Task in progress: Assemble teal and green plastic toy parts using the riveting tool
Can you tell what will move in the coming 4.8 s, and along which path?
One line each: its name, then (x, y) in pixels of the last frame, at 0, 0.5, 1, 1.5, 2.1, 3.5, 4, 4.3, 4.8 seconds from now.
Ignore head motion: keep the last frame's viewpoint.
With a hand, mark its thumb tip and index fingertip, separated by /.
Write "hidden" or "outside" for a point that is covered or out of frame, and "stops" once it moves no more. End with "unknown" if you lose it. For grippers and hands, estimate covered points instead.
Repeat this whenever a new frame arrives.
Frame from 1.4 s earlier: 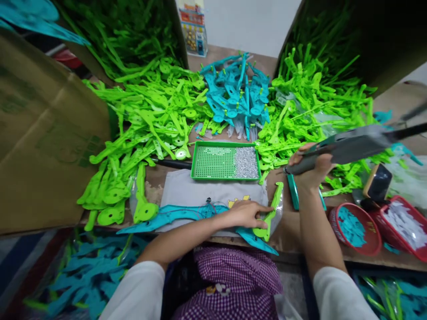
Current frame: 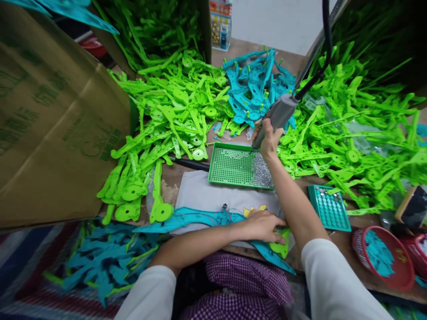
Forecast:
gray electric screwdriver: (277, 116) (410, 232) (405, 246) (389, 240) (279, 113) (414, 258) (413, 294) (397, 289) (380, 285)
left hand: (288, 244)/(289, 227) (287, 244)/(288, 221) (287, 243)/(288, 225) (286, 243)/(287, 229) (287, 245)/(284, 232) (283, 237)/(281, 228) stops
right hand: (266, 121)/(257, 126) (402, 244)/(342, 207) (392, 263)/(340, 224) (380, 259)/(332, 228) (263, 117)/(255, 123) (426, 278)/(342, 225) (386, 311)/(328, 253) (363, 302)/(318, 252) (343, 295)/(313, 250)

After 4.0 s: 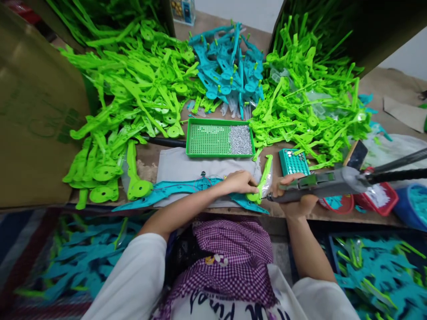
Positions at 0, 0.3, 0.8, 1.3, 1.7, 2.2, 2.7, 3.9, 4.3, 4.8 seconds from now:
gray electric screwdriver: (327, 185) (320, 186) (312, 191) (272, 124) (256, 115) (189, 81) stops
teal bow base with green arms: (198, 186) (198, 186) (198, 186) (198, 186) (206, 189) (203, 188) (205, 189) (210, 188) (208, 188) (212, 187)
right hand: (312, 201)/(283, 184) (301, 203)/(277, 187) (290, 206)/(274, 188) (251, 150)/(254, 147) (238, 142)/(242, 130) (199, 214)/(201, 207) (211, 206)/(211, 201) (224, 198)/(218, 194) (203, 176)/(194, 181) (191, 175)/(185, 180)

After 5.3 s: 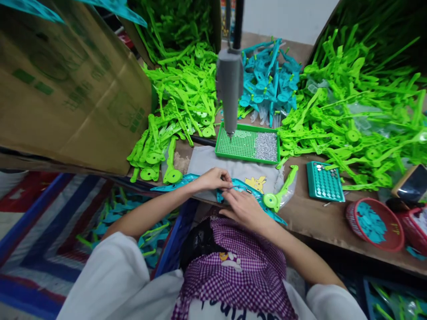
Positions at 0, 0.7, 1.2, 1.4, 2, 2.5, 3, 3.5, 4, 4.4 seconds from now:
teal bow base with green arms: (235, 186) (229, 188) (228, 188) (226, 187) (222, 185) (222, 184) (224, 185) stops
left hand: (233, 186)/(230, 184) (229, 186)/(228, 187) (229, 186)/(228, 187) (229, 187)/(228, 189) (229, 189)/(229, 191) (231, 190)/(230, 193) (231, 190)/(231, 191) (232, 188)/(234, 188) (231, 192)/(234, 187) (230, 204)/(233, 187)
right hand: (222, 206)/(222, 196) (236, 181)/(239, 178) (239, 182)/(236, 180) (239, 181)/(237, 182) (233, 181)/(232, 181) (233, 182)/(233, 184) (232, 185)/(234, 183) (234, 185)/(233, 185) stops

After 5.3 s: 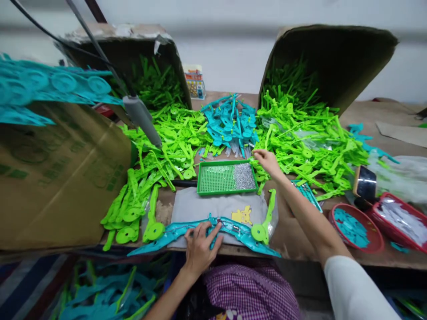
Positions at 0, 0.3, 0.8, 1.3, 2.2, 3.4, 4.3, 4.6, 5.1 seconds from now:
teal bow base with green arms: (213, 225) (212, 227) (212, 225) (212, 227) (215, 229) (223, 236) (226, 235) (228, 233) (234, 240)
teal bow cover shell: hidden hidden (253, 134) (259, 141) (270, 187) (207, 230) (206, 232) (205, 235) (209, 234)
left hand: (218, 237)/(220, 226) (216, 236)/(220, 226) (215, 235)/(221, 225) (216, 235)/(221, 226) (218, 241)/(222, 228) (219, 245)/(221, 229) (219, 246)/(221, 228) (219, 247)/(218, 229) (234, 252)/(219, 232)
right hand: (255, 156)/(253, 156) (251, 132)/(252, 135) (268, 142)/(267, 141) (289, 172)/(293, 170) (323, 263)/(316, 243) (269, 257)/(254, 250) (269, 257)/(253, 242) (270, 256)/(252, 240) (269, 259)/(253, 245)

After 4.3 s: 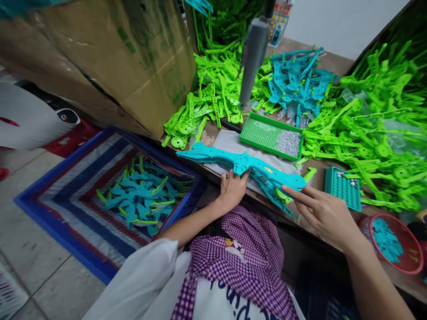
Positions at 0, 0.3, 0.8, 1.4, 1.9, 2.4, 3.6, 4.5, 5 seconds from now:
teal bow cover shell: (243, 162) (242, 162) (241, 167) (242, 168) (238, 168) (238, 167) (242, 170) (248, 170) (248, 170)
left hand: (244, 180)/(250, 170) (246, 180)/(248, 169) (255, 190)/(248, 172) (254, 191)/(248, 173) (248, 189)/(247, 176) (196, 168)/(198, 161) (226, 166)/(232, 158) (217, 168)/(219, 164) (208, 170)/(213, 172)
right hand: (295, 201)/(283, 187) (298, 200)/(285, 183) (291, 205)/(279, 190) (284, 209)/(274, 196) (254, 182)/(246, 170) (256, 182)/(247, 170) (259, 181)/(260, 168) (265, 181)/(265, 169) (265, 181)/(265, 169)

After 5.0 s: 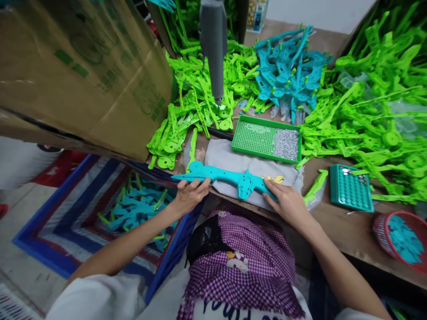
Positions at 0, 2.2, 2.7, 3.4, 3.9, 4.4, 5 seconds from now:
left hand: (202, 190)/(209, 190) (230, 189)/(232, 180) (230, 189)/(232, 180) (229, 183)/(231, 174) (231, 182)/(231, 174) (230, 183)/(231, 173) (236, 184)/(238, 175)

